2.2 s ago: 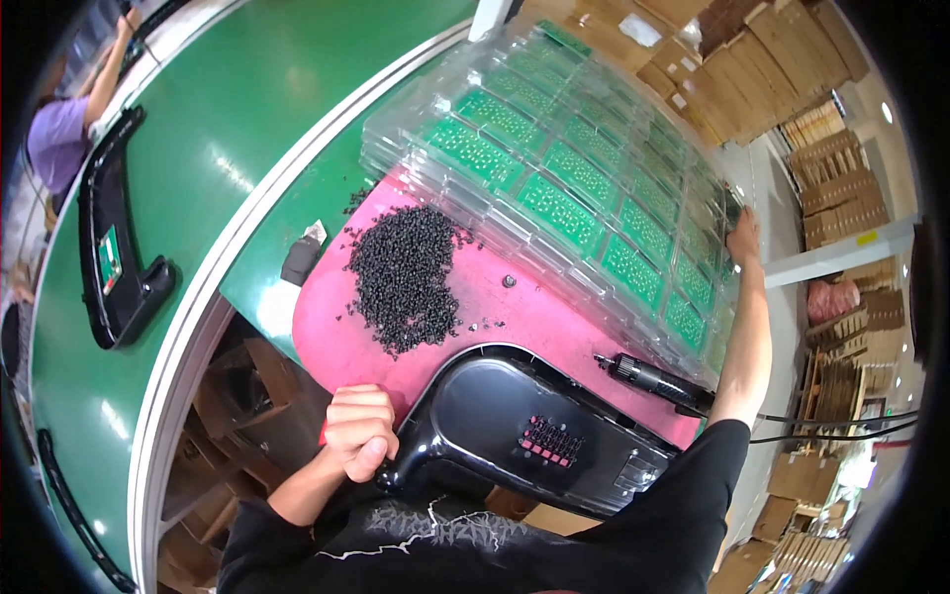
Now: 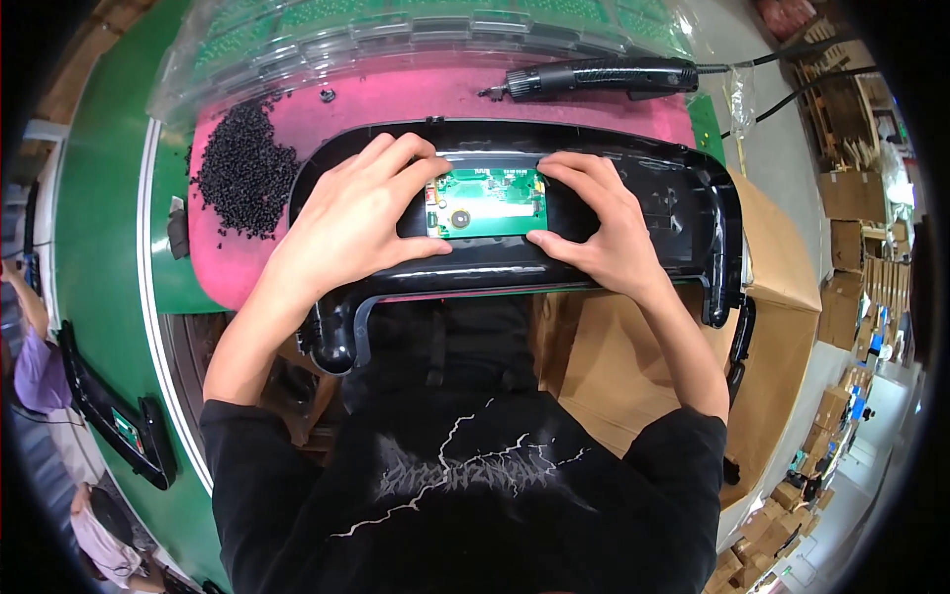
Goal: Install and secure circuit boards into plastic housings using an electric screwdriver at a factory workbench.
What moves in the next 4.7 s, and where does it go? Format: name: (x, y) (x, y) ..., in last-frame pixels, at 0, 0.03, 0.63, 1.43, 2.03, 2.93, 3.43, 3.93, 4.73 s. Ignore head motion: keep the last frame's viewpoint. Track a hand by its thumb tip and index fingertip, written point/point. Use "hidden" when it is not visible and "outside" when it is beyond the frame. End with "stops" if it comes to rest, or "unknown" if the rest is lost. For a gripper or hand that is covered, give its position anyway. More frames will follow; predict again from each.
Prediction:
green circuit board: (487, 202) (486, 202) (488, 197) (460, 178) stops
black electric screwdriver: (597, 77) (597, 77) (597, 77) (574, 63) (576, 129) (584, 64) (578, 71) (545, 45) (484, 71)
left hand: (433, 243)/(443, 166) (433, 243)/(443, 166) (438, 233)/(439, 157) (289, 158)/(288, 149) (385, 170)/(383, 155) (410, 159)/(413, 149) (426, 195)/(424, 182) (423, 190)/(419, 179) (420, 167)/(415, 147)
right hand: (540, 234)/(548, 170) (540, 234)/(548, 170) (542, 227)/(544, 155) (624, 46)/(676, 63) (860, 233)/(758, 107) (653, 55)/(579, 46) (596, 58)/(564, 59) (541, 66)/(521, 62) (684, 50)/(552, 19)

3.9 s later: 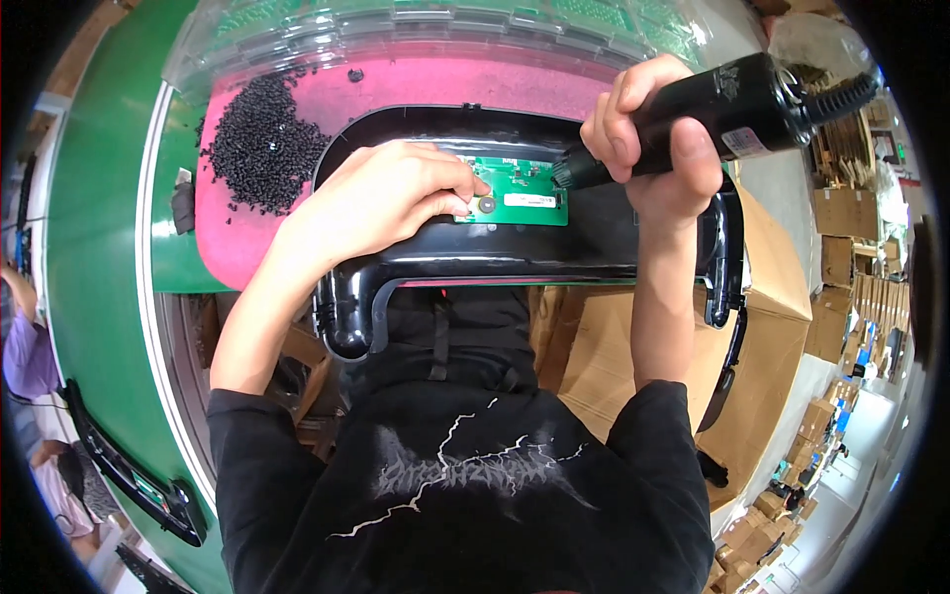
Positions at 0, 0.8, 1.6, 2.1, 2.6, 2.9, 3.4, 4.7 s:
black electric screwdriver: (687, 122) (657, 165) (621, 111) (622, 154) (645, 184) (655, 204) (660, 212) (636, 205)
left hand: (460, 204)/(455, 190) (463, 186)/(459, 162) (448, 143)/(431, 131) (457, 184)/(444, 166) (449, 184)/(446, 164) (454, 184)/(450, 167) (459, 187)/(457, 171) (461, 209)/(468, 197)
right hand: (655, 122)/(625, 100) (830, 204)/(712, 96) (570, 84)/(538, 72) (750, 183)/(608, 95) (819, 272)/(700, 129) (813, 319)/(716, 173) (809, 319)/(692, 173) (631, 245)/(556, 158)

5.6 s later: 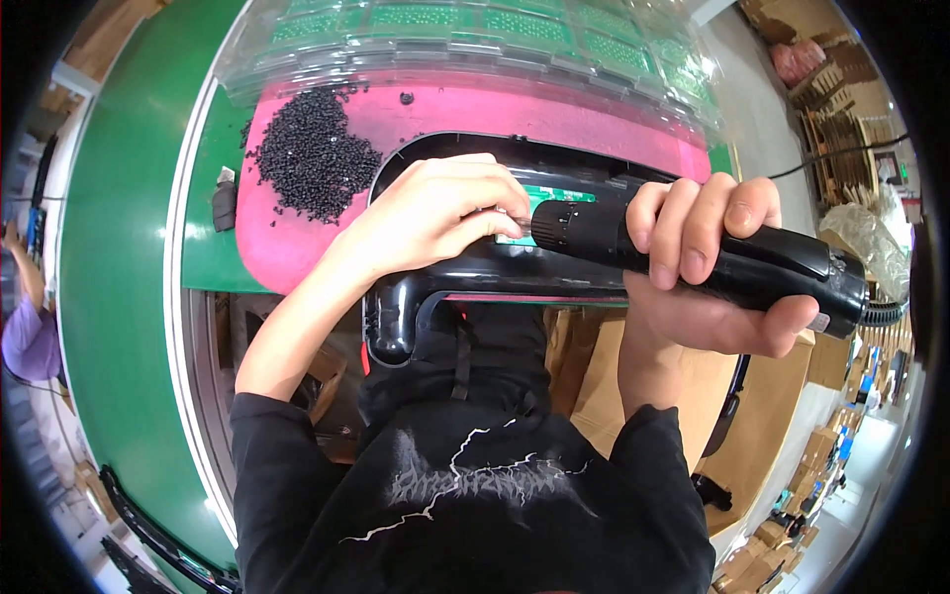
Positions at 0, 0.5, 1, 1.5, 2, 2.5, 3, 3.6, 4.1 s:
black plastic housing: (549, 208) (549, 208) (549, 208) (552, 237) (486, 209) (76, 206) (92, 330) stops
green circuit board: (546, 199) (546, 199) (546, 199) (546, 199) (464, 205) hidden hidden hidden (126, 364)
black electric screwdriver: (698, 252) (729, 224) (705, 194) (658, 124) stops
black plastic housing: hidden hidden (751, 357) (751, 357) (751, 357) (751, 357) (751, 357) (688, 325) (780, 371)
left hand: (511, 231)/(514, 211) (493, 214)/(506, 185) (497, 204)/(507, 185) (390, 306)/(376, 331) (296, 331)/(350, 329) (104, 358)/(101, 302) (105, 261)/(117, 221) (346, 206)/(363, 211) (406, 234)/(427, 241)
right hand: (824, 344)/(741, 218) (754, 227)/(693, 183) (748, 192)/(689, 163) (683, 238)/(658, 184) (409, 528)/(396, 539) (385, 576)/(362, 587) (744, 402)/(766, 393) (660, 342)/(649, 349) (772, 394)/(753, 393)

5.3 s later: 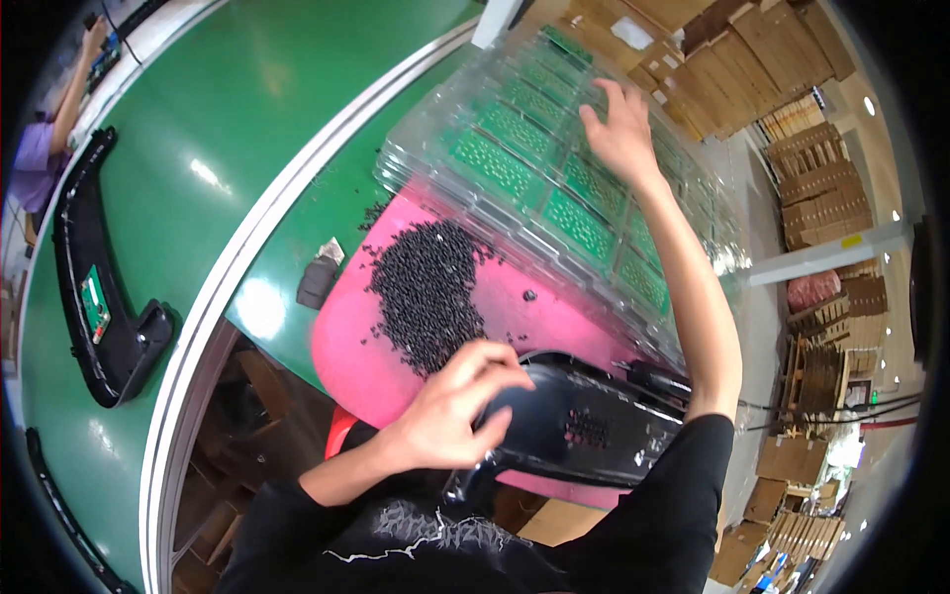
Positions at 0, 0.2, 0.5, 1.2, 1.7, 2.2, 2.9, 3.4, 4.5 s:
black electric screwdriver: (661, 382) (661, 382) (661, 382) (661, 382) (661, 382) (661, 382) (661, 382) (661, 382) (633, 351)
black plastic housing: (582, 428) (566, 422) (565, 417) (525, 371) stops
green circuit board: (567, 45) (560, 46) (563, 33) (644, 439) (554, 474) (548, 396) (546, 390) (539, 384) (537, 361)
left hand: (501, 407)/(522, 388) (482, 400)/(517, 392) (485, 396)/(518, 394) (560, 384)/(637, 363) (493, 461)/(530, 420) (500, 391)/(518, 348) (498, 394)/(515, 345) (498, 382)/(522, 335) (482, 315)/(491, 309)
right hand: (587, 108)/(598, 82) (554, 67)/(568, 52) (566, 56)/(573, 43) (669, 412)/(690, 398) (550, 504)/(584, 454) (558, 418)/(584, 384) (555, 417)/(581, 384) (556, 416)/(589, 374) (681, 355)/(669, 322)

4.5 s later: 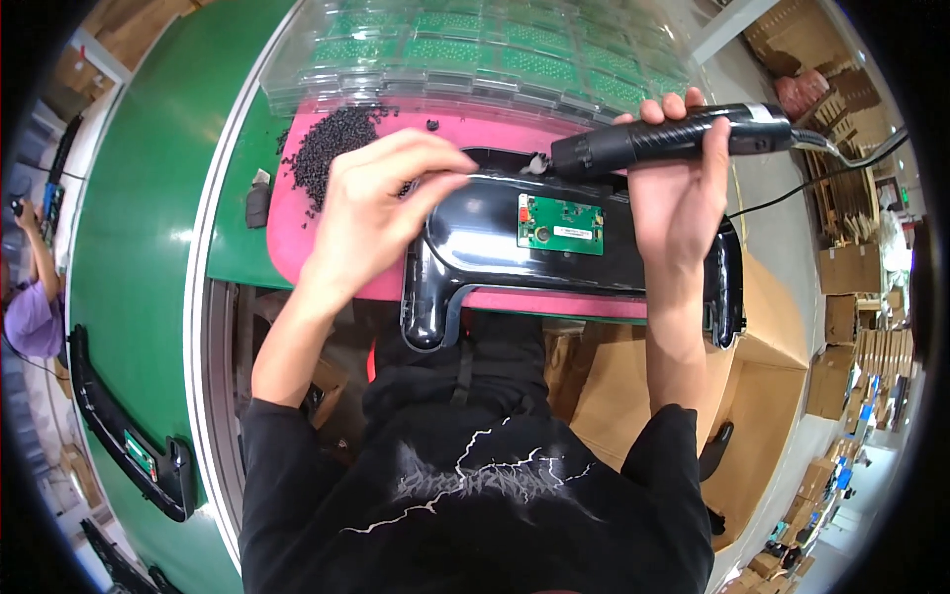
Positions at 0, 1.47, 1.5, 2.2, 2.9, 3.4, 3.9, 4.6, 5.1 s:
black electric screwdriver: (668, 140) (716, 246) (711, 239) (685, 180) (668, 161) (670, 204) (667, 189) (667, 174) (641, 153)
left hand: (457, 176)/(463, 162) (536, 207)/(552, 186) (538, 207)/(556, 189) (516, 224)/(515, 211) (505, 221)/(501, 211) (516, 217)/(520, 198) (518, 205)/(518, 194) (505, 165)/(505, 155) (521, 176)/(501, 180)
right hand: (728, 124)/(691, 90) (826, 316)/(778, 211) (824, 304)/(772, 203) (678, 146)/(663, 153) (643, 131)/(626, 128) (756, 220)/(685, 161) (744, 198)/(667, 141) (699, 158)/(634, 131) (612, 127)/(599, 129)

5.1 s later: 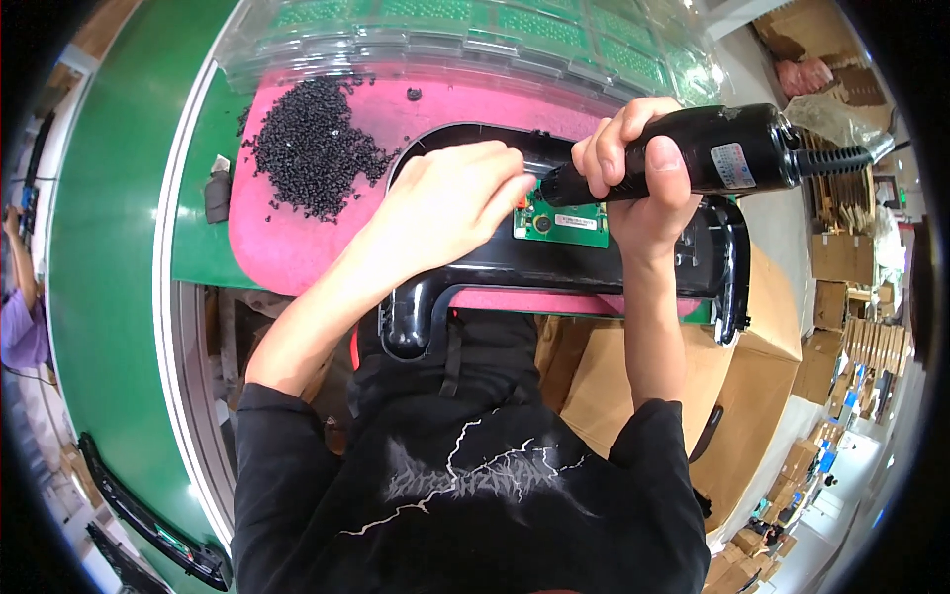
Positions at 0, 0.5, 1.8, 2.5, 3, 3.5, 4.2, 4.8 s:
black electric screwdriver: (671, 156) (678, 183) (695, 239) (670, 210) (728, 287) (744, 306) (742, 257) (719, 180)
left hand: (525, 176)/(500, 178) (522, 214)/(508, 195) (518, 202)/(522, 187) (525, 201)/(512, 184) (536, 242)/(533, 225) (535, 235)/(546, 222) (520, 216)/(529, 212) (403, 260)/(375, 297)
right hand: (651, 140)/(630, 134) (724, 171)/(660, 137) (728, 248)/(663, 192) (639, 236)/(610, 175) (808, 371)/(759, 263) (800, 365)/(752, 264) (753, 272)/(715, 232) (773, 164)/(754, 160)

